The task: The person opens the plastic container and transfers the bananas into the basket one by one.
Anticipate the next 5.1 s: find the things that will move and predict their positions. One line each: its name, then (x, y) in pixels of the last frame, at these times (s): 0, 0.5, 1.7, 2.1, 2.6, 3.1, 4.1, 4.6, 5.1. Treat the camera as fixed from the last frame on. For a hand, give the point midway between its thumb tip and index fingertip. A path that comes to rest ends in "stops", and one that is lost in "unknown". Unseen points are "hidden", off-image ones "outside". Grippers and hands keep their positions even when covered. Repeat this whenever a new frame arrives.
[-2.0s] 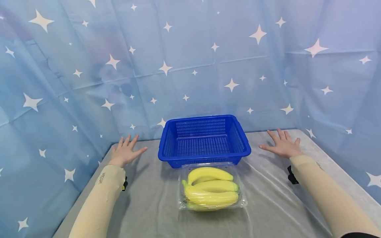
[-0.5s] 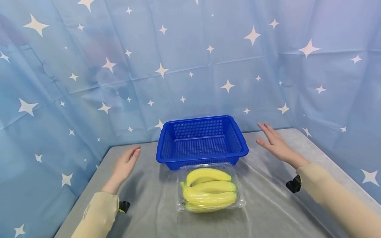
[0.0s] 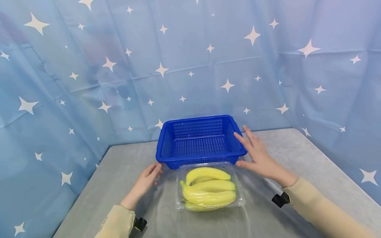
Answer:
left hand: (166, 166) (181, 175) (183, 178) (183, 178) (184, 179) (182, 182) stops
right hand: (240, 148) (215, 180) (205, 198) (205, 198) (205, 198) (204, 195) (203, 193) (204, 194) (204, 197)

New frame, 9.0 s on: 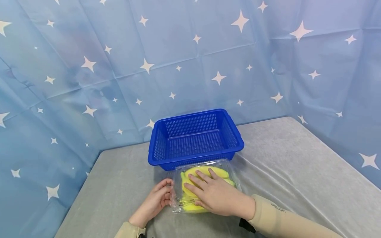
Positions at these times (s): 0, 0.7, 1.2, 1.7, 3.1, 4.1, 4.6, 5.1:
right hand: (194, 194) (193, 195) (194, 195) (193, 194) (196, 198) (207, 195) (209, 192) (209, 199)

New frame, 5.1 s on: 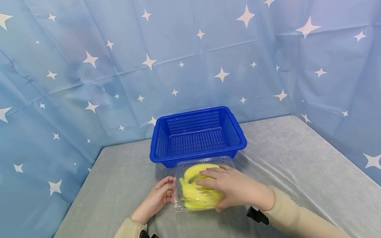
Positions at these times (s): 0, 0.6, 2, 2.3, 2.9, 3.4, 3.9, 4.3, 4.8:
clear plastic clamshell container: (207, 184) (207, 184) (208, 184) (208, 184) (209, 186) (210, 189) stops
right hand: (211, 197) (213, 190) (222, 177) (222, 174) (223, 170) (226, 162) (229, 159) (231, 153) (235, 149)

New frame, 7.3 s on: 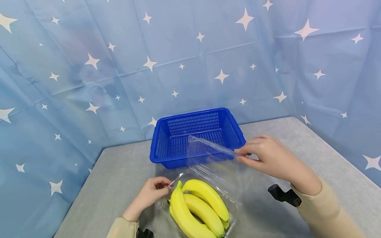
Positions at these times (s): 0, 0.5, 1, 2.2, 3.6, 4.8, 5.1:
left hand: (176, 188) (175, 187) (173, 185) (169, 180) (156, 201) (160, 185) (161, 184)
right hand: (242, 158) (242, 162) (246, 166) (251, 172) (251, 171) (257, 180) (258, 181)

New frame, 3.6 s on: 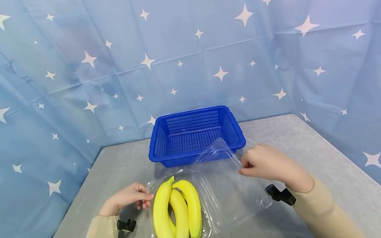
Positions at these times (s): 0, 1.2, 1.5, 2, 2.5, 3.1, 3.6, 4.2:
left hand: (155, 201) (159, 184) (160, 184) stops
right hand: (251, 170) (257, 179) (257, 180) (258, 181) (259, 180) (259, 180) (256, 181) (253, 186)

